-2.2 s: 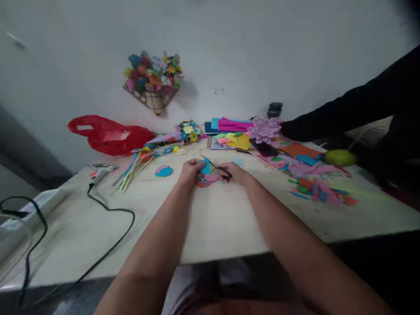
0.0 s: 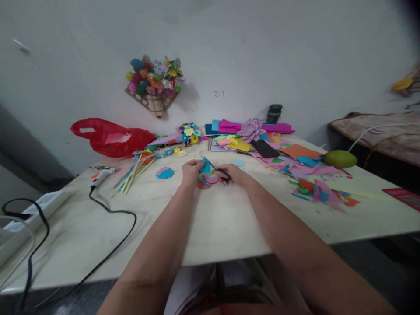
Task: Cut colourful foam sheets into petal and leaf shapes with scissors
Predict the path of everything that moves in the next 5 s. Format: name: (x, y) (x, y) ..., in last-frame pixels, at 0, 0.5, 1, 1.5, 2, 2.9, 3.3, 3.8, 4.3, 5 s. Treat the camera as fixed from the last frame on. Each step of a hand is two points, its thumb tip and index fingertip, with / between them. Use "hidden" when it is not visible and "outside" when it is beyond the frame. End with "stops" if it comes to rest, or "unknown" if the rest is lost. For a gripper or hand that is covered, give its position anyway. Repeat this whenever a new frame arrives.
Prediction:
black-handled scissors: (217, 170) (217, 170) (216, 169) (216, 169) (216, 169) (215, 170) (222, 162) stops
blue foam flower cutout: (206, 168) (206, 167) (207, 166) (206, 167) (206, 166) (206, 165) (209, 168) (213, 174) (212, 171) (205, 166)
left hand: (207, 161)/(203, 163) (207, 161)/(203, 163) (207, 160)/(203, 163) (207, 160)/(203, 162) (206, 160)/(202, 162) (206, 160)/(202, 162) (209, 163)/(205, 165) (215, 168)/(211, 169) (214, 168)/(210, 169) (210, 163)/(207, 165)
right hand: (213, 173)/(217, 177) (212, 174)/(215, 176) (211, 175)/(215, 176) (212, 175)/(214, 176) (211, 175)/(215, 176) (211, 173)/(211, 174) (216, 167)/(217, 165) (218, 168)/(217, 161) stops

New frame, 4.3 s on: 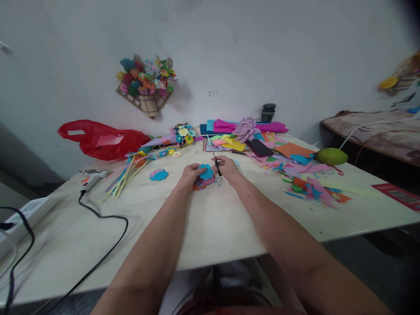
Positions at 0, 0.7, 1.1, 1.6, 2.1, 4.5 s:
blue foam flower cutout: (206, 172) (199, 167) (198, 165) (198, 165) (199, 166) (205, 171)
left hand: (209, 169)/(204, 170) (204, 163)/(202, 165) (201, 161)/(200, 162) (201, 161)/(199, 162) (202, 161)/(199, 162) (210, 170)/(204, 169)
right hand: (212, 168)/(212, 160) (212, 169)/(211, 162) (207, 169)/(210, 173) (207, 170)/(208, 174) (206, 170)/(209, 174) (213, 169)/(213, 161)

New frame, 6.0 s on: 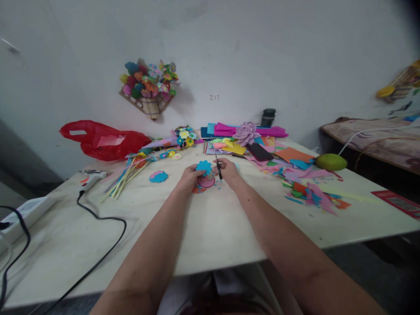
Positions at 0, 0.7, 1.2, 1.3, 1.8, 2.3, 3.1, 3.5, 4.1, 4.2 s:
black-handled scissors: (218, 164) (217, 166) (213, 170) stops
blue foam flower cutout: (205, 168) (202, 167) (197, 164) stops
left hand: (207, 171)/(206, 169) (207, 169)/(205, 168) (202, 164)/(200, 164) stops
right hand: (214, 169)/(214, 162) (213, 171)/(213, 164) (208, 172)/(213, 176) stops

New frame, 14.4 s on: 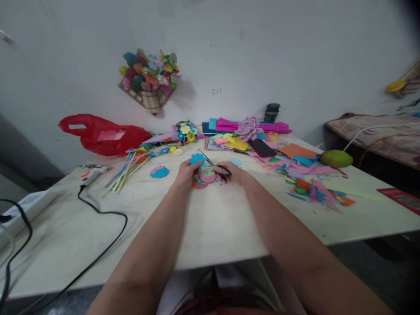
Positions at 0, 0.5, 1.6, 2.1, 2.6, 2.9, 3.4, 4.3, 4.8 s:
blue foam flower cutout: (198, 160) (198, 161) (204, 165) (208, 169) (209, 167) (207, 166) stops
left hand: (204, 161)/(201, 163) (205, 162)/(203, 162) (209, 167)/(203, 171) (214, 171)/(207, 174) (209, 168)/(208, 170) (209, 166)/(206, 167) (208, 165)/(206, 166) (209, 164)/(209, 166) (205, 171)/(209, 160)
right hand: (213, 169)/(214, 174) (212, 169)/(214, 174) (214, 167)/(214, 160) (214, 166)/(214, 158) stops

